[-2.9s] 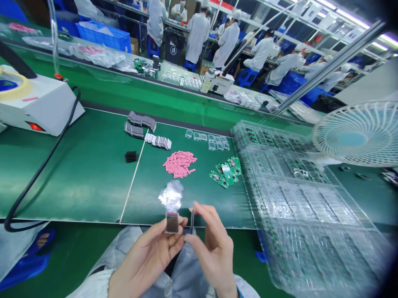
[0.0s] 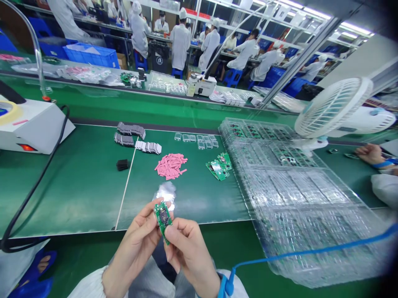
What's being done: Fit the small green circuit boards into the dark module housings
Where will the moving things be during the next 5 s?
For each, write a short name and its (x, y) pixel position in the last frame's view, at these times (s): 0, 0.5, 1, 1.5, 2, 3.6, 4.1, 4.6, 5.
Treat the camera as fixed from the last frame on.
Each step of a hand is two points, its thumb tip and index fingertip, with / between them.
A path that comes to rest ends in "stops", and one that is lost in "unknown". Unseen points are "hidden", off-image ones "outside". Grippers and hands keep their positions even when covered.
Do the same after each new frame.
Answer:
clear module housing with dark screen: hidden hidden (161, 213) (157, 224) (168, 221) hidden hidden hidden hidden
small green circuit board: (164, 219) (160, 219) (163, 221) (162, 228) (163, 225) hidden (197, 106) stops
clear plastic housing: hidden hidden (52, 87) (52, 87) (52, 87) (52, 87) (138, 89) (177, 118) (182, 129)
left hand: (158, 210)/(160, 198) (156, 214)/(157, 201) (163, 217)/(158, 199) (161, 221)/(158, 223) (165, 225)/(169, 218) (165, 112)/(165, 109) (136, 99)/(133, 97) (173, 131)/(171, 132) (180, 138)/(178, 137)
right hand: (165, 224)/(170, 242) (164, 223)/(168, 244) (167, 230)/(164, 215) (167, 232)/(163, 232) (175, 226)/(172, 216) unknown

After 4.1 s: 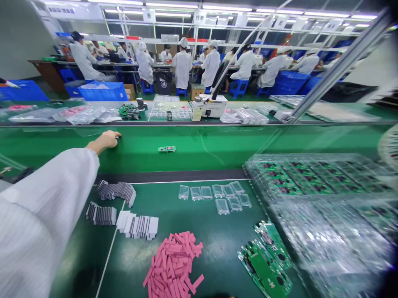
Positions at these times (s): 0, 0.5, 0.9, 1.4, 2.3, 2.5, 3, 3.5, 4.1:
clear plastic housing: (118, 137) (171, 199) (183, 201) (183, 193) stops
left hand: (127, 139)/(126, 135) (173, 188)/(170, 185) (185, 197)/(182, 192) (147, 205)/(147, 197) outside outside outside outside outside

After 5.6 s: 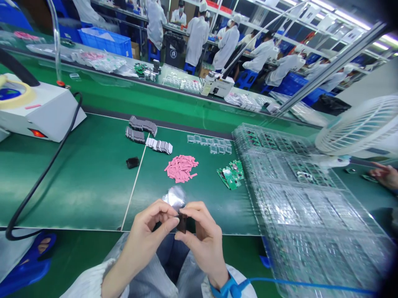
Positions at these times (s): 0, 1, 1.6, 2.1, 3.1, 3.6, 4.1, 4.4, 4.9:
dark glass screen: (182, 223) (180, 231) (187, 209) (193, 206) hidden hidden hidden (193, 198) (176, 210)
clear plastic housing: (75, 76) (75, 76) (75, 76) (75, 76) (75, 76) (148, 73) (145, 54) (147, 153) (161, 205)
clear protective film: hidden (176, 220) (176, 205) (175, 191) hidden hidden hidden hidden hidden
left hand: (177, 216)/(176, 218) (178, 218)/(172, 223) (175, 200)/(174, 206) (178, 191)/(176, 183) (137, 91)/(136, 87) (135, 91)/(133, 89) (136, 94)/(132, 97) (162, 155)/(160, 151) (163, 205)/(170, 183)
right hand: (175, 233)/(179, 212) (174, 246)/(177, 220) (181, 213)/(187, 204) (189, 208)/(194, 202) unknown

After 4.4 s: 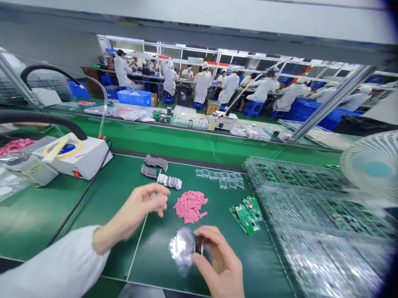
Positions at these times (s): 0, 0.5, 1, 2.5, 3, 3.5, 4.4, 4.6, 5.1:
dark glass screen: (199, 245) (179, 260) (170, 273) (166, 259) (171, 262) (165, 240) (154, 238) (153, 246) (159, 265)
clear plastic housing: (155, 195) (167, 251) (163, 250) (168, 258) (173, 261) (168, 241) (158, 239) (159, 246) (163, 263)
pink connector strip: hidden hidden hidden (201, 215) (172, 250) (166, 232) (154, 229) (154, 235) (159, 253)
white backlight plate: hidden hidden hidden hidden hidden hidden (173, 206) (168, 239) (169, 259)
left hand: (169, 196)/(168, 190) (167, 252)/(176, 225) (162, 246)/(167, 234) (164, 253)/(171, 242) (169, 254)/(176, 245) (164, 235)/(170, 229) (152, 235)/(159, 230) (152, 240)/(158, 236) (159, 259)/(164, 251)
right hand: (193, 248)/(198, 235) (173, 274)/(176, 250) (164, 287)/(169, 257) (203, 214)/(202, 222) (178, 252)/(176, 260) (177, 217)/(177, 220) (171, 213)/(171, 204) (166, 247)/(161, 237) (169, 273)/(164, 275)

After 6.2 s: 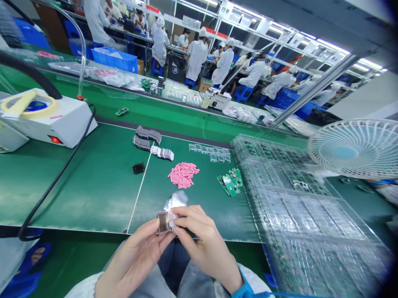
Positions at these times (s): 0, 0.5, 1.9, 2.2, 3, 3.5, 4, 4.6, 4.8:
dark glass screen: (164, 223) (164, 225) (170, 232) (177, 234) hidden hidden hidden hidden hidden
clear plastic housing: (164, 223) (164, 225) (170, 232) (177, 235) (177, 236) (180, 238) (176, 223) hidden hidden
pink connector strip: (162, 214) (164, 215) (171, 221) (178, 224) hidden hidden hidden hidden hidden
white backlight plate: (172, 219) (173, 221) (191, 227) (192, 234) (180, 237) (181, 237) (176, 223) hidden hidden
small green circuit board: hidden hidden hidden hidden (238, 187) (235, 183) (208, 222) (186, 237) (184, 237)
left hand: (162, 219)/(165, 212) (164, 221)/(167, 212) (170, 224)/(183, 223) (175, 228)/(180, 219) (181, 232)/(181, 222) (184, 234)/(181, 219) (175, 217)/(176, 206) (174, 224)/(173, 211) (171, 223)/(172, 211)
right hand: (176, 225)/(170, 229) (178, 226)/(172, 231) (192, 239)/(190, 217) (190, 242)/(192, 220) (185, 248)/(182, 245) (231, 188)/(228, 189) (209, 223)/(204, 222) (188, 237)/(180, 249) (186, 235)/(178, 249)

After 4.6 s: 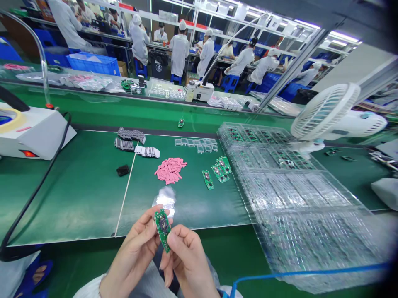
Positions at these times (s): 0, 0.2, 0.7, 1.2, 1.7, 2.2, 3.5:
clear plastic housing: hidden hidden hidden hidden (158, 224) (156, 235) (171, 239)
pink connector strip: hidden hidden hidden hidden (156, 222) (155, 233) (171, 238)
small green circuit board: (164, 228) (161, 229) (158, 228) (157, 231) (159, 231) (158, 237) (168, 233)
left hand: (158, 219)/(159, 207) (156, 219)/(158, 207) (155, 217)/(157, 206) (155, 222)/(155, 208) (163, 230)/(159, 213) (160, 234)/(158, 233) (167, 241)/(170, 235)
right hand: (172, 229)/(167, 242) (170, 228)/(165, 242) (167, 228)/(163, 242) (165, 230)/(162, 245) (166, 240)/(160, 235) (166, 243)/(163, 243) (175, 243)/(175, 237)

